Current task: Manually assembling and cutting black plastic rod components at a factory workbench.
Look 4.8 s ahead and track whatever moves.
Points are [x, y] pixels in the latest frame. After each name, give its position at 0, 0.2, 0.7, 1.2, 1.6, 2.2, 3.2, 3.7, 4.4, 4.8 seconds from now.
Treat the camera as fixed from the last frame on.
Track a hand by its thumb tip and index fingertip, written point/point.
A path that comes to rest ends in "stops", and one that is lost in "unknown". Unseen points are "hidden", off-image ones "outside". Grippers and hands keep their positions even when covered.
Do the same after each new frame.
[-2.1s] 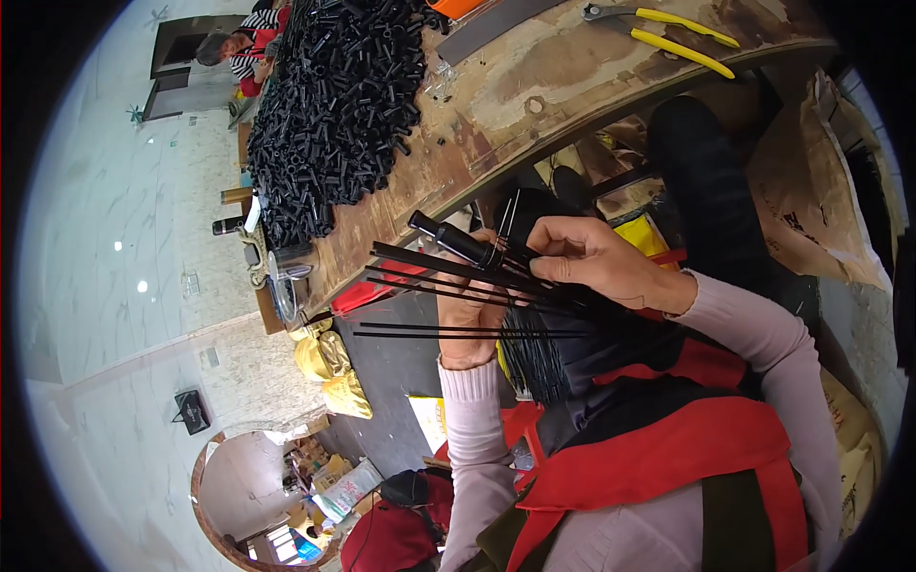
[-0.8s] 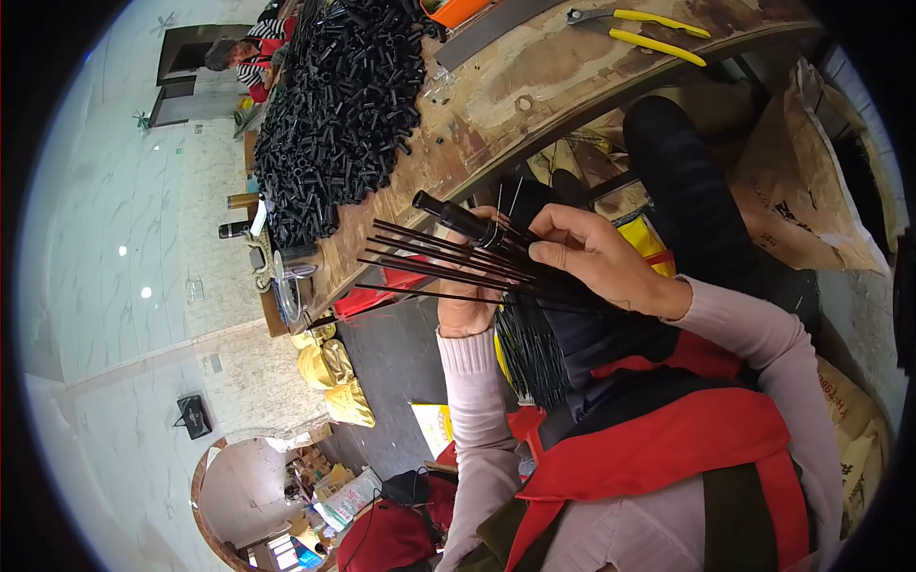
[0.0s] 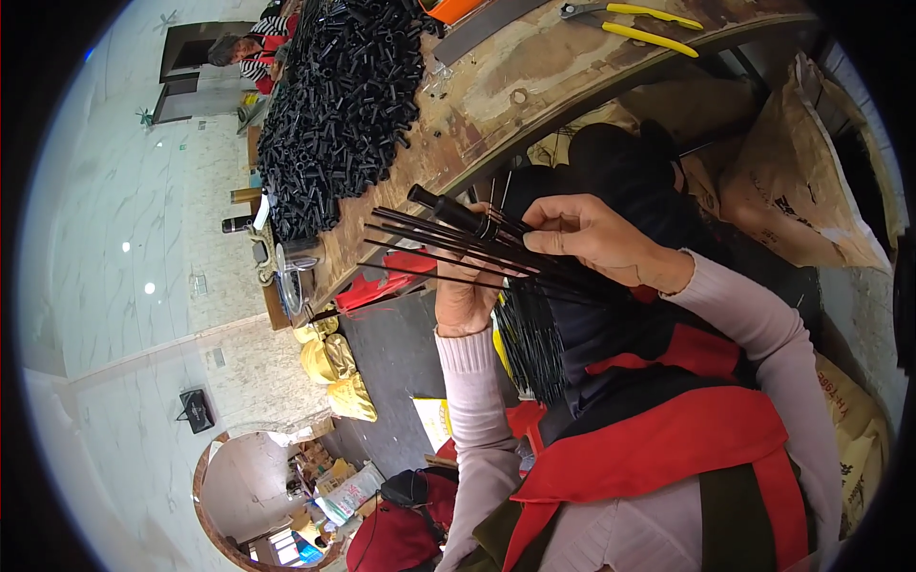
bundle of black umbrella ribs with wired plastic runner: [501, 249] [500, 250] [514, 259] [505, 211] [494, 225] [527, 216] [511, 209] [496, 214] [488, 227] [491, 243]
left hand: [479, 248]/[476, 207] [485, 259]/[481, 212] [493, 258]/[493, 227] [468, 222]/[483, 182] [517, 224]/[494, 221] [545, 216]/[529, 207] [520, 211]/[508, 202] [510, 217]/[505, 206] [515, 216]/[505, 205] [516, 226]/[511, 217]
right hand: [528, 244]/[520, 239] [530, 251]/[524, 245] [535, 257]/[532, 257] [530, 228]/[522, 218] [533, 241]/[526, 229] [530, 156]/[483, 121] [547, 234]/[548, 214] [537, 223]/[531, 216] [535, 229]/[528, 222] [533, 242]/[531, 233]

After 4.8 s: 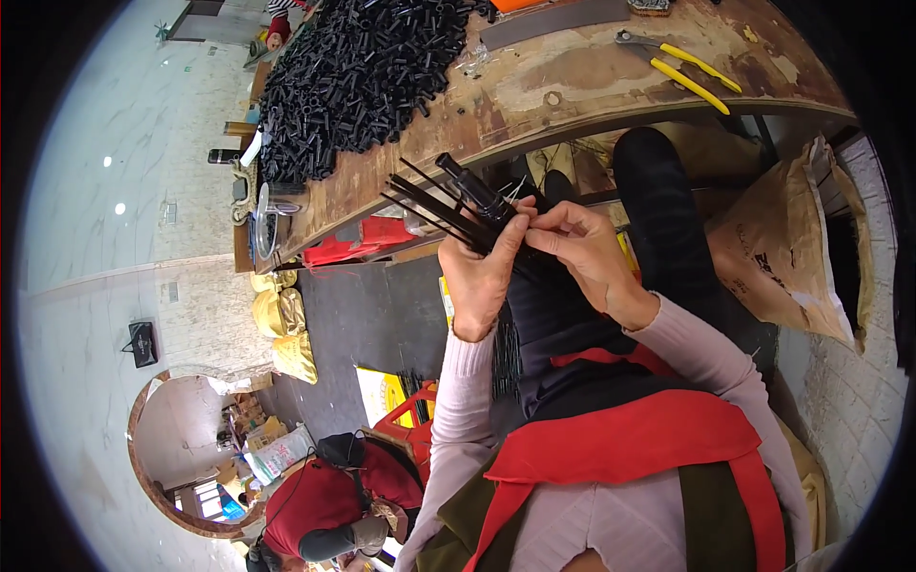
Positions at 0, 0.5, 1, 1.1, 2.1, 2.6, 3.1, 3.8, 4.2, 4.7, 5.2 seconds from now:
bundle of black umbrella ribs with wired plastic runner: [492, 225] [500, 225] [501, 224] [498, 227] [514, 220] [514, 218] [513, 219] [513, 207] [549, 201] [558, 232] [572, 232]
yellow-handled cutting pliers: [674, 63] [674, 63] [674, 63] [674, 63] [674, 63] [674, 63] [674, 63] [674, 63] [691, 66] [647, 259] [666, 247]
left hand: [522, 215]/[518, 205] [534, 228]/[528, 209] [536, 219]/[528, 203] [532, 220]/[525, 206] [547, 223]/[539, 200] [545, 220]/[542, 199] [539, 217]/[538, 201] [550, 219]/[558, 213] [579, 204]/[584, 191] [585, 253]/[605, 223] [611, 250]/[622, 214]
right hand: [531, 233]/[531, 224] [537, 242]/[536, 233] [538, 236]/[540, 231] [540, 235]/[540, 229] [549, 244]/[551, 231] [553, 235]/[553, 227] [550, 229]/[542, 223] [657, 150]/[657, 117] [691, 87]/[683, 81] [645, 277]/[622, 235] [684, 286]/[672, 229]

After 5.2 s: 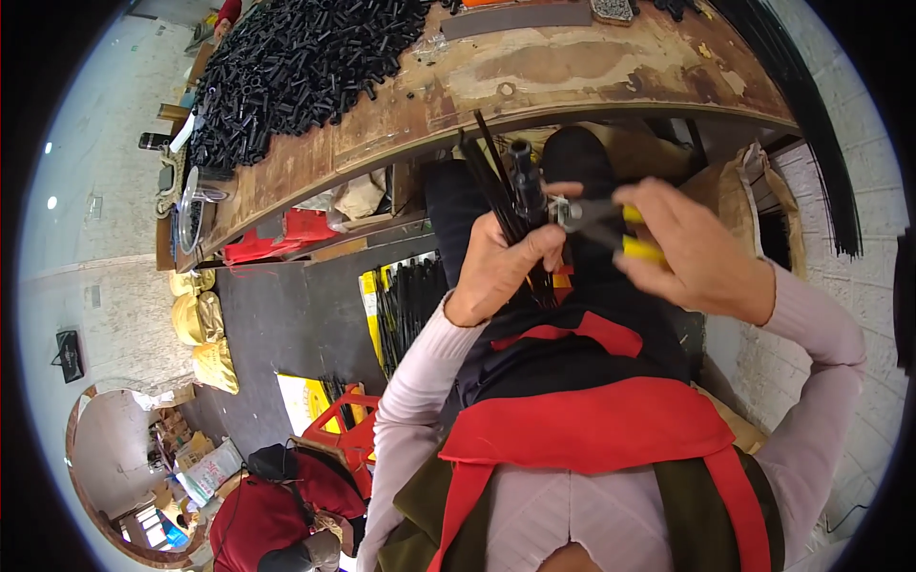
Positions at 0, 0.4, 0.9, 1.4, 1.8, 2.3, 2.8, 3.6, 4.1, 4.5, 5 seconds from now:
bundle of black umbrella ribs with wired plastic runner: [525, 214] [524, 207] [529, 201] [516, 205] [497, 203] [512, 222] [502, 222] [519, 207] [487, 204] [492, 204] [501, 221]
yellow-handled cutting pliers: [618, 229] [614, 231] [618, 203] [598, 225] [570, 231] [605, 246] [592, 231] [608, 216] [589, 202] [589, 190] [611, 249]
left hand: [567, 231]/[573, 199] [563, 226]/[579, 200] [559, 216]/[573, 192] [545, 214]/[564, 188] [528, 211]/[542, 184] [542, 238]/[558, 210] [533, 240]/[554, 200] [543, 221]/[546, 226] [514, 214]/[514, 214] [519, 212]/[518, 217] [523, 239]/[531, 231]
right hand: [635, 265]/[624, 214] [634, 269]/[621, 244] [636, 237]/[624, 192] [608, 246]/[612, 220] [574, 245]/[576, 235] [603, 253]/[612, 274] [592, 263]/[610, 268] [605, 242]/[632, 246] [618, 218]/[575, 173] [625, 196]/[567, 152] [613, 266]/[578, 205]

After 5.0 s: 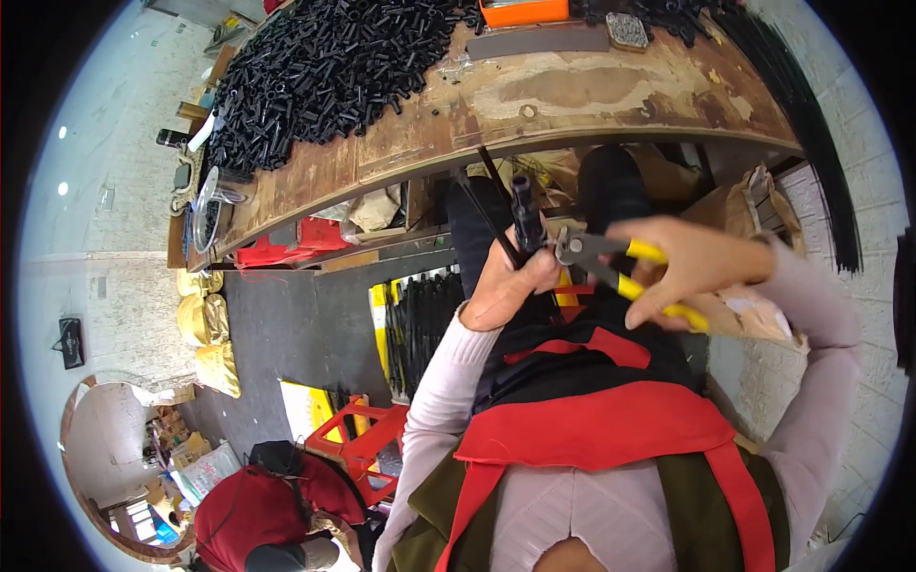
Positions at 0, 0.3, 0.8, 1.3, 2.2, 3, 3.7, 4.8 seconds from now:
bundle of black umbrella ribs with wired plastic runner: [525, 237] [524, 218] [530, 226] [528, 252] [515, 261] [546, 160] [535, 187] [535, 226]
yellow-handled cutting pliers: [627, 267] [610, 217] [616, 237] [624, 274] [602, 284] [644, 56] [659, 7] [631, 188]
left hand: [546, 255]/[552, 248] [552, 227]/[546, 203] [567, 240]/[571, 209] [570, 271]/[580, 236] [561, 287]/[557, 264] [567, 162]/[573, 158] [560, 190]/[570, 182] [529, 235]/[560, 185]
right hand: [627, 284]/[598, 226] [630, 245]/[610, 193] [645, 252]/[622, 207] [647, 304]/[633, 277] [605, 303]/[610, 313] [652, 66]/[647, 57] [631, 14]/[632, 20] [596, 225]/[588, 222]

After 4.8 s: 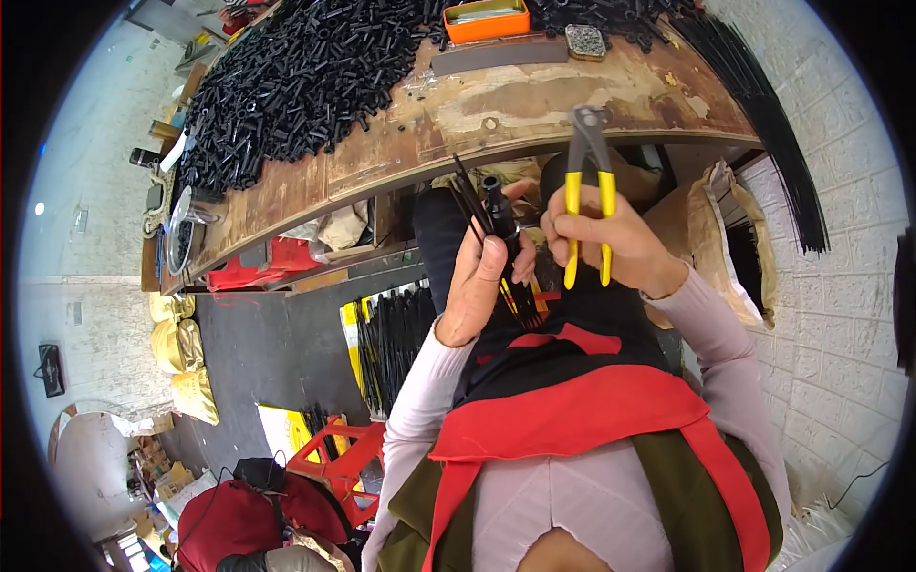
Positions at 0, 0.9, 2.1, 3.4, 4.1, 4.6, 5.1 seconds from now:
bundle of black umbrella ribs with wired plastic runner: [499, 229] [519, 236] [520, 234] [505, 237] [497, 209] [374, 224] [609, 201]
yellow-handled cutting pliers: [588, 186] [602, 238] [587, 272] [594, 269] [582, 216] [604, 111] [604, 111]
left hand: [493, 237]/[521, 189] [511, 254]/[553, 228] [505, 243]/[551, 247] [493, 251]/[542, 244] [483, 208]/[542, 211] [219, 264]/[249, 216] [463, 224]/[483, 216]
right hand: [558, 223]/[550, 221] [564, 249]/[561, 235] [592, 288]/[586, 271] [591, 274]/[587, 275] [593, 232]/[572, 211] [578, 233]/[564, 209] [712, 217]/[730, 189]

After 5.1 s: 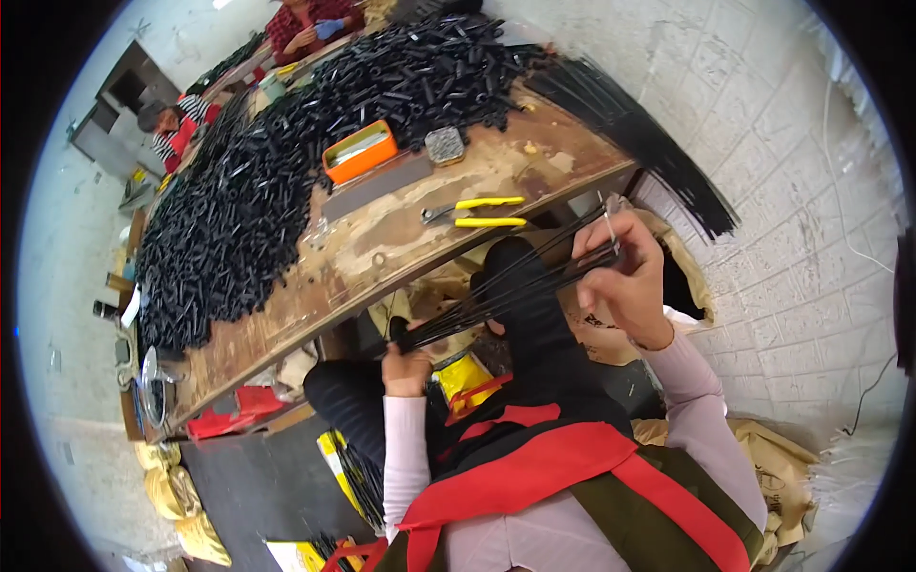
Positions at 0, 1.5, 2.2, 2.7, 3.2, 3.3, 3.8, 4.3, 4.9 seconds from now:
bundle of black umbrella ribs with wired plastic runner: [501, 289] [433, 365] [445, 364] [439, 322] [448, 324] [440, 328] [456, 346] [458, 340] [453, 334]
small round black plastic cap: hidden hidden hidden hidden [478, 139] [455, 169] [459, 296] [460, 309] [455, 311]
left hand: [393, 341]/[407, 329] [444, 361]/[425, 360] [452, 363]/[450, 357] [435, 312]/[431, 312] [450, 316]/[450, 307] [444, 319]/[445, 308] [465, 340]/[468, 306] [466, 341]/[472, 316] [467, 333]/[465, 318]
right hand: [576, 279]/[585, 245] [438, 361]/[454, 337] [455, 354]/[462, 335] [506, 128]/[504, 125] [485, 143]/[485, 139] [469, 166]/[466, 163] [474, 292]/[459, 286] [474, 303]/[467, 300] [472, 314]/[466, 302]

